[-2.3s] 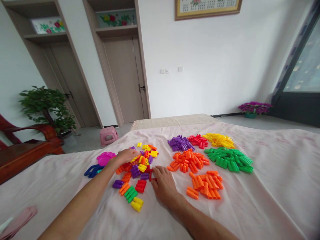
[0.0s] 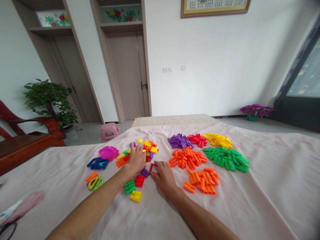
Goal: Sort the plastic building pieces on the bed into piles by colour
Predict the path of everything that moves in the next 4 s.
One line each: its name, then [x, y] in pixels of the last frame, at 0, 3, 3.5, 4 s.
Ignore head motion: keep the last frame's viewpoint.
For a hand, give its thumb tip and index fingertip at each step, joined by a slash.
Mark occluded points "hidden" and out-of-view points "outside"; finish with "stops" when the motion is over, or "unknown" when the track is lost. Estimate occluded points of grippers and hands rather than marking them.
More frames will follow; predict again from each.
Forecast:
pile of mixed-colour building pieces: [142, 153] [135, 154] stops
right hand: [154, 174]/[153, 163] [152, 173]/[147, 170] [153, 173]/[147, 171] [156, 172]/[149, 169]

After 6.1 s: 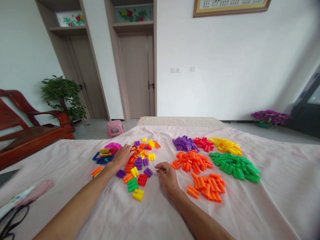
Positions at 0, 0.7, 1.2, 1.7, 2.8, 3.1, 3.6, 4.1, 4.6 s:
small bunch of red frame tiles: [131, 151] [125, 142] [114, 139] [109, 148] stops
yellow double-tube block: [138, 195] [138, 195] [138, 195] [138, 195] [138, 195] [138, 195] [138, 195] [142, 187] [151, 175]
green triple-tube block: [133, 185] [133, 185] [133, 185] [133, 185] [133, 185] [133, 185] [133, 185] [136, 183] [139, 175]
red tube block: [142, 180] [142, 180] [142, 180] [142, 180] [142, 180] [142, 180] [142, 180] [142, 176] [148, 166]
left hand: [133, 152]/[132, 152] [129, 144]/[127, 148] [115, 142]/[113, 143] [111, 147]/[107, 148] [112, 145]/[111, 149] [121, 144]/[123, 144] [143, 156]/[143, 149] [145, 194]/[139, 164] [130, 156]/[130, 151]

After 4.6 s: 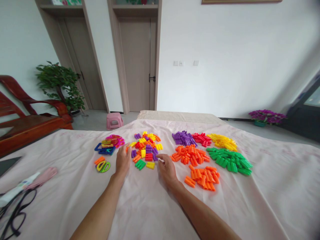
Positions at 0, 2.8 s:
right hand: [161, 163]/[156, 157] [204, 135]/[200, 131]

